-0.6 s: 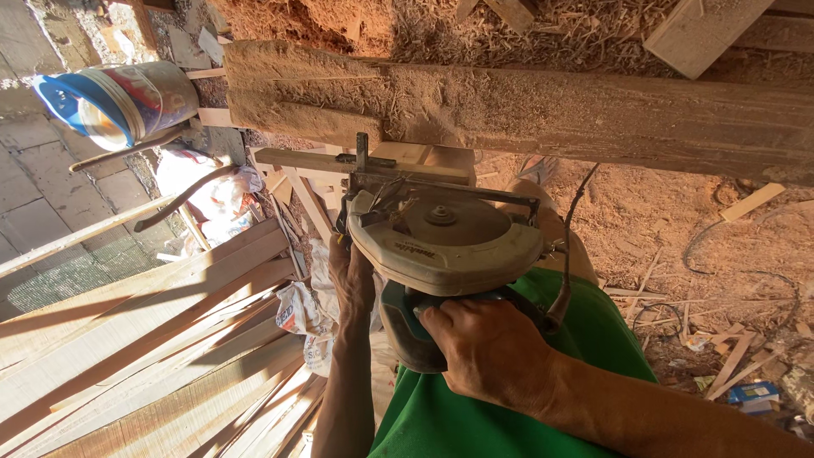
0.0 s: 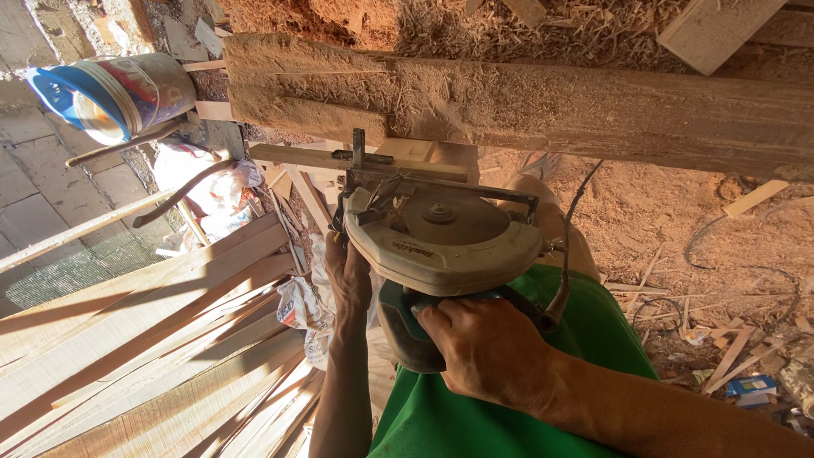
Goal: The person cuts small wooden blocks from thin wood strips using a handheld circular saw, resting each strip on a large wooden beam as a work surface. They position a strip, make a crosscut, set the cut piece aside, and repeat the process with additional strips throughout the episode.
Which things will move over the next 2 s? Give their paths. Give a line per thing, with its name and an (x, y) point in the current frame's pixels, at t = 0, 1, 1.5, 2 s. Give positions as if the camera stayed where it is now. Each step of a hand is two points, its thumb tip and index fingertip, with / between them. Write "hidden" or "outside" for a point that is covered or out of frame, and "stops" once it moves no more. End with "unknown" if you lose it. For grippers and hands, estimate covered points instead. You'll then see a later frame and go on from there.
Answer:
Makita circular saw with wooden guide fence: (439, 246) (424, 246) (419, 243) (414, 244)
left hand: (354, 233)/(360, 231) (343, 234)/(346, 227) (338, 234)/(341, 225) (333, 232)/(336, 223)
right hand: (450, 351)/(430, 322) (431, 349)/(414, 317) (424, 350)/(407, 318) (416, 347)/(399, 315)

